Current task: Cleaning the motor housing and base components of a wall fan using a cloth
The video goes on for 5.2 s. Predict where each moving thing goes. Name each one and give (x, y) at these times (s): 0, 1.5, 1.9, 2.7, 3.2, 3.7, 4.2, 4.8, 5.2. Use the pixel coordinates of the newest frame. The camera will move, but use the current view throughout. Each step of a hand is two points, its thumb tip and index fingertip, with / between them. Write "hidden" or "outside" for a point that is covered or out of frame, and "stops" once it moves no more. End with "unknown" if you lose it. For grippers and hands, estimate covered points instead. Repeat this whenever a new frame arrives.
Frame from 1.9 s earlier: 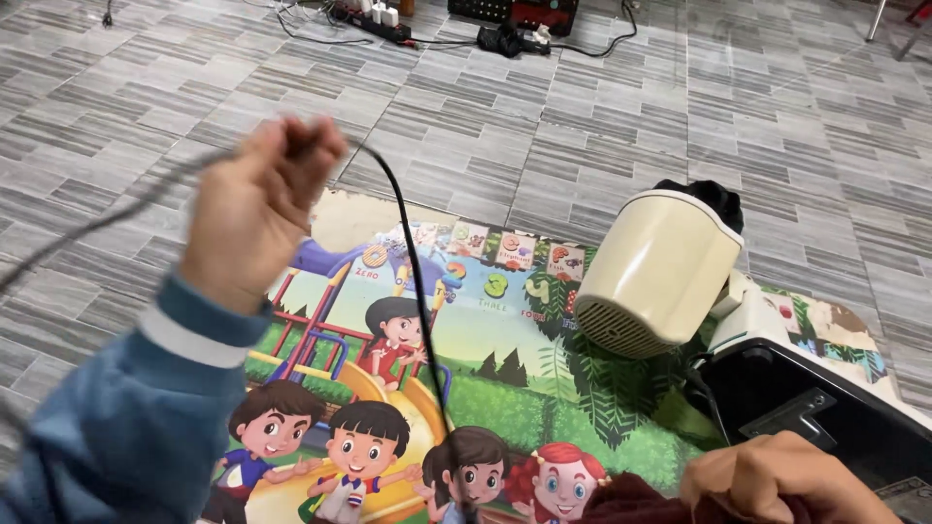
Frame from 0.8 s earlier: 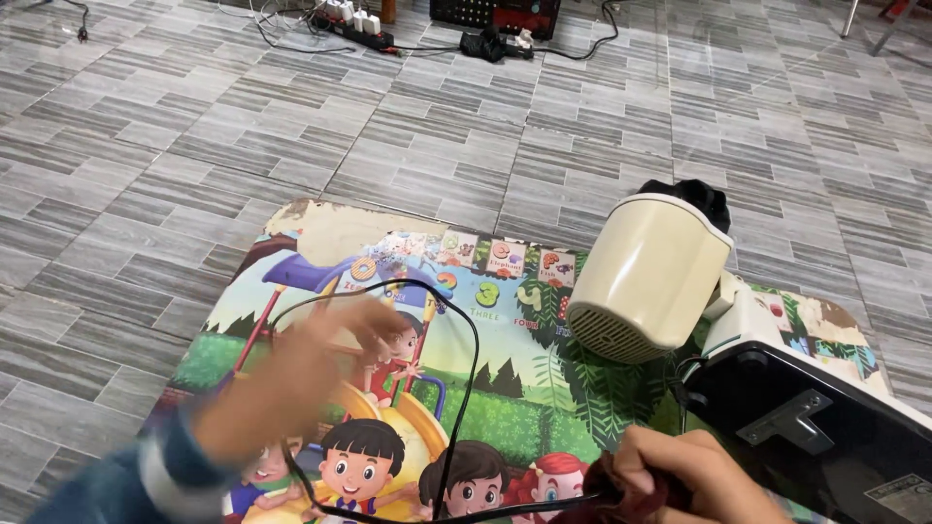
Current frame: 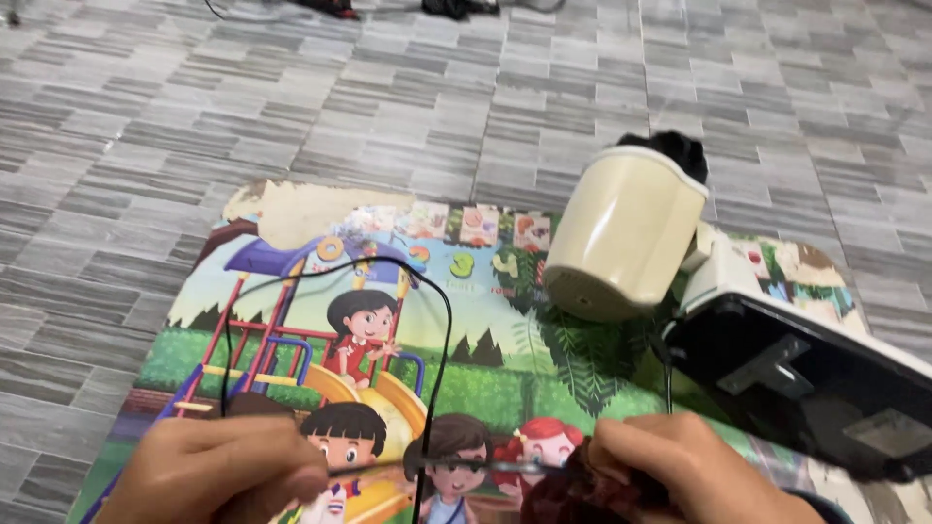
black power cord: (393, 464) (330, 306) (314, 386) (385, 435) (378, 437) (422, 488) (401, 458) (353, 375) (412, 333)
maroon cloth: (590, 492) (574, 515) (503, 428) (485, 479) (504, 493) (452, 504) (504, 480) (535, 453) (527, 459)
left hand: (317, 487)/(309, 481) outside/(39, 340) (183, 427)/(228, 438) (330, 418)/(328, 431) (301, 428)/(322, 416) (401, 486)/(401, 465) (344, 454)/(355, 451) (255, 374)/(265, 359) (278, 353)/(305, 301)
right hand: (629, 514)/(639, 488) (611, 498)/(617, 471) (565, 451)/(556, 407) (542, 519)/(529, 494) outside outside outside (587, 485)/(608, 466) (555, 490)/(587, 474)

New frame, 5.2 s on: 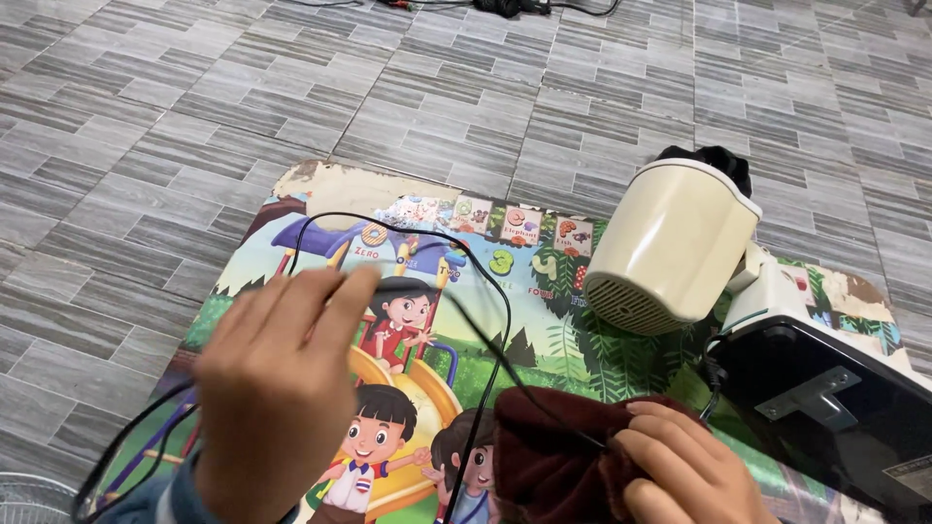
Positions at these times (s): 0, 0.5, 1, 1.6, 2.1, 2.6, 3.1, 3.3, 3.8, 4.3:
black power cord: (459, 313) (381, 240) (339, 260) (337, 272) (346, 271) (325, 261) (339, 253) (336, 250) (345, 249) (336, 249)
maroon cloth: (568, 451) (622, 472) (611, 449) (615, 408) (595, 392) (603, 398) (615, 378) (611, 379) (625, 387) (614, 386)
left hand: (339, 318)/(371, 268) (615, 451)/(605, 436) (573, 456)/(552, 457) (582, 502)/(548, 500) (587, 513)/(546, 506) (564, 466)/(547, 466) (554, 488)/(529, 495) (556, 481)/(540, 485) (566, 470)/(553, 470) (573, 475)/(556, 472)
right hand: (596, 485)/(631, 473) (634, 481)/(689, 499) (638, 486)/(672, 477) (684, 429)/(688, 409) (673, 396)/(681, 394) (662, 462)/(621, 444) (705, 385)/(678, 375) (686, 395)/(676, 392) (691, 439)/(669, 423) (689, 408)/(708, 420)

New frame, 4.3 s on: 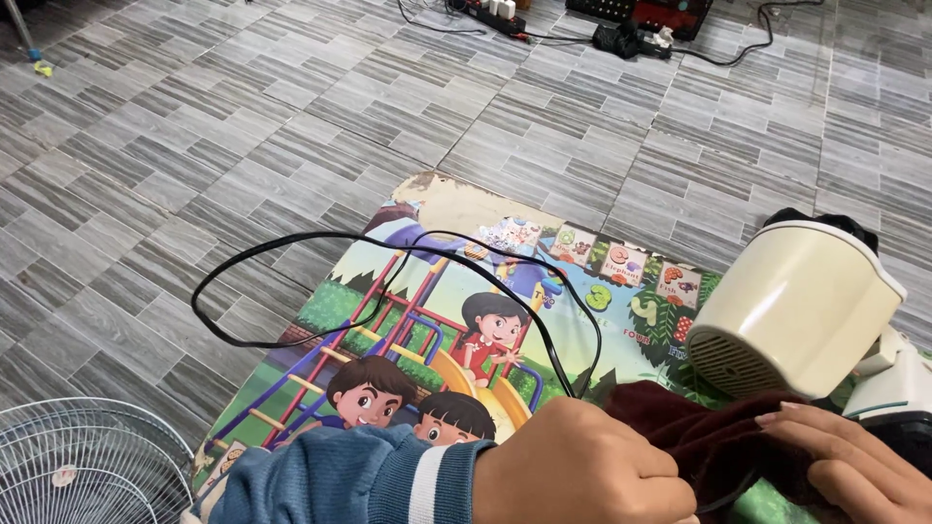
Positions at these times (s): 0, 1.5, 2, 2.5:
black power cord: (444, 253) (508, 348) (472, 360) (481, 339)
maroon cloth: (699, 437) (703, 418) outside outside
left hand: (684, 513)/(662, 507) (576, 474)/(567, 465) (543, 504)/(599, 469) (577, 473)/(624, 422)
right hand: (788, 476)/(809, 495) (779, 428)/(856, 465) unknown

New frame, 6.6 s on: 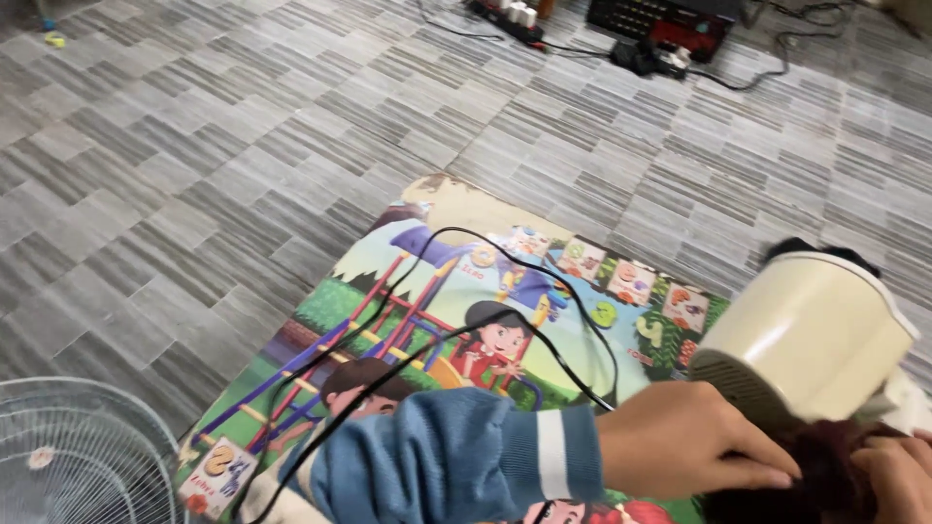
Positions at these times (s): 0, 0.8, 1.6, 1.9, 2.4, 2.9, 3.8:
black power cord: (481, 322) (484, 315) (486, 304) (486, 302) (487, 302) (484, 310) (483, 309)
maroon cloth: (823, 473) (790, 510) (791, 506) (785, 502) (779, 498) (805, 498) (782, 497)
left hand: (774, 478)/(783, 477) (759, 471)/(772, 468) (747, 465)/(754, 462) (747, 462)/(755, 461) (750, 473)/(757, 467) (741, 467)/(753, 464) (747, 463)/(754, 460)
right hand: (829, 483)/(846, 467) (831, 482)/(845, 474) (818, 507)/(841, 498) (824, 483)/(844, 470) (795, 468)/(822, 452) (821, 507)/(849, 449) (825, 521)/(834, 439)

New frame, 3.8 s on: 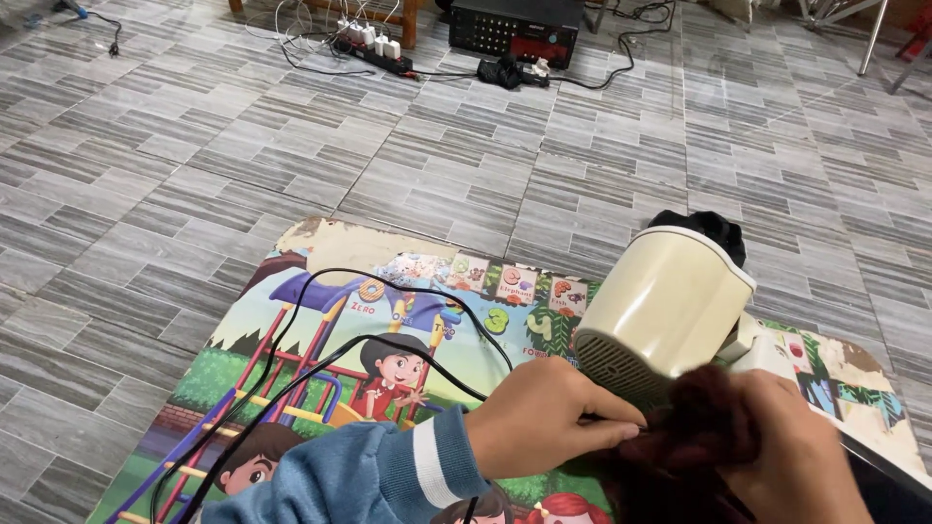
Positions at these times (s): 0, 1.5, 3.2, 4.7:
wall fan motor housing and base: (728, 338) (728, 338) (728, 338) (763, 361)
black power cord: (386, 339) (390, 334) (424, 377) (520, 446)
maroon cloth: (684, 451) (674, 463) outside outside
left hand: (623, 431)/(633, 426) (633, 403)/(632, 401) (619, 462)/(597, 464) (663, 262)/(628, 274)
right hand: (721, 463)/(712, 387) (735, 440)/(729, 397) outside (809, 498)/(804, 422)

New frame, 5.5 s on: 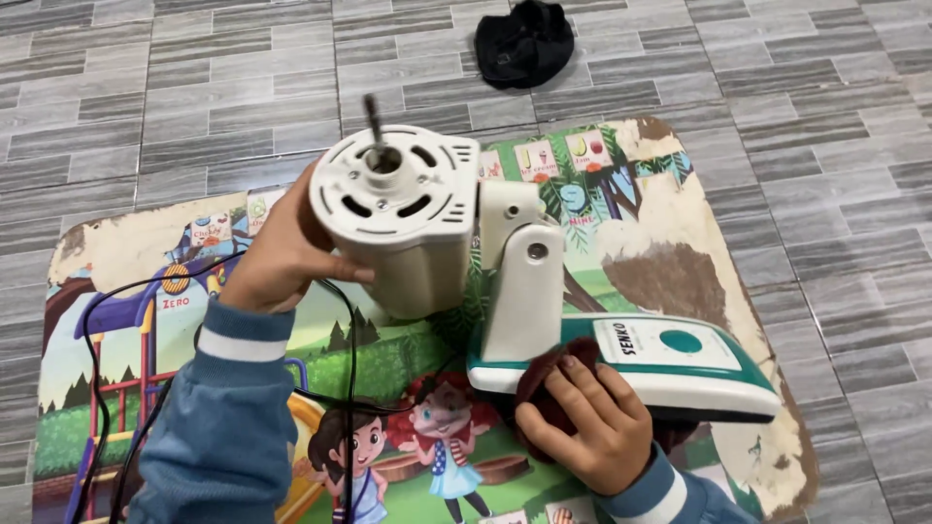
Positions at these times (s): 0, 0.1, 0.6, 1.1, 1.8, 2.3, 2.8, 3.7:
wall fan motor housing and base: (517, 269) (515, 276) (498, 304) (501, 291) (508, 282) (494, 291) (503, 302) (523, 300)
maroon cloth: (561, 381) (556, 384) (552, 397) (604, 445) (519, 459) (490, 471) stops
left hand: (362, 288)/(359, 153) (359, 301)/(347, 166) (329, 344)/(292, 203) (372, 357)/(290, 225) (382, 373)/(283, 260) (339, 355)/(272, 261) (386, 354)/(304, 268) (378, 350)/(328, 341)
right hand: (532, 415)/(526, 405) (530, 420)/(522, 409) (533, 431)/(528, 430) (558, 510)/(563, 504) outside/(397, 461) (656, 358)/(615, 230) (650, 335)/(645, 218) (621, 277)/(670, 222)

